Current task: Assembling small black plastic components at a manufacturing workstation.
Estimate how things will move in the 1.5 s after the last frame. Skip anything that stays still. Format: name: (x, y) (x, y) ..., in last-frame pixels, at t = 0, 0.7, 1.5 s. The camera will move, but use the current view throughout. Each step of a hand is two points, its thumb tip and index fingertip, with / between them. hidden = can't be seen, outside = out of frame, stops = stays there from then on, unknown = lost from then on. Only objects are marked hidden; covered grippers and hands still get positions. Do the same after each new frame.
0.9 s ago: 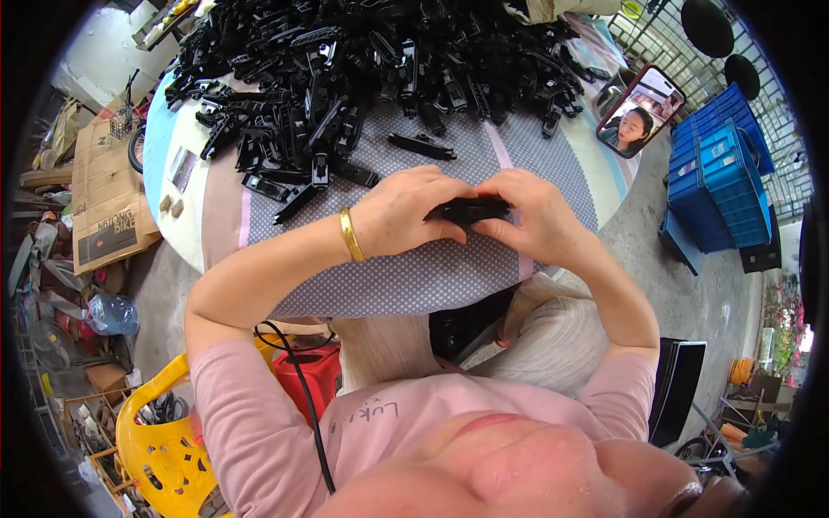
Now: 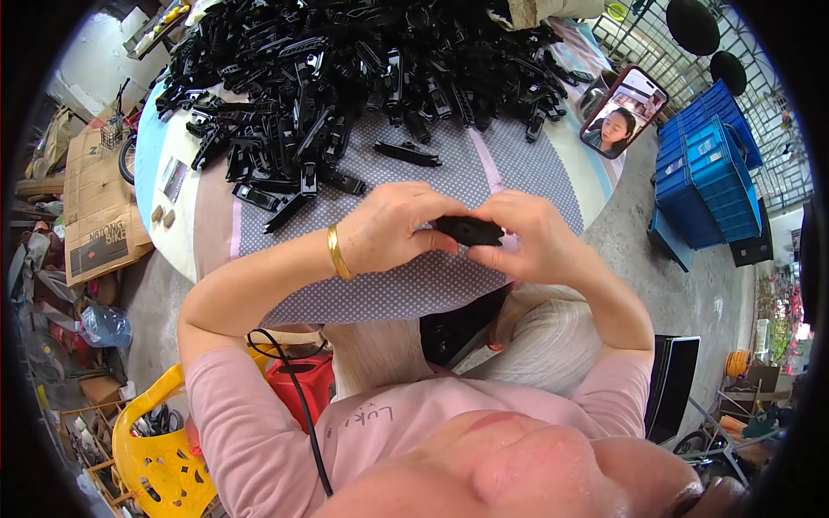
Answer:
black plastic clip component: (468, 231) (474, 116) (474, 25)
black plastic clip component: (408, 154) (428, 171) (422, 147)
left hand: (449, 260)/(465, 216) (409, 178)/(429, 158) (421, 147)/(434, 126)
right hand: (479, 254)/(476, 225) (491, 103)/(485, 94) (473, 33)/(469, 18)

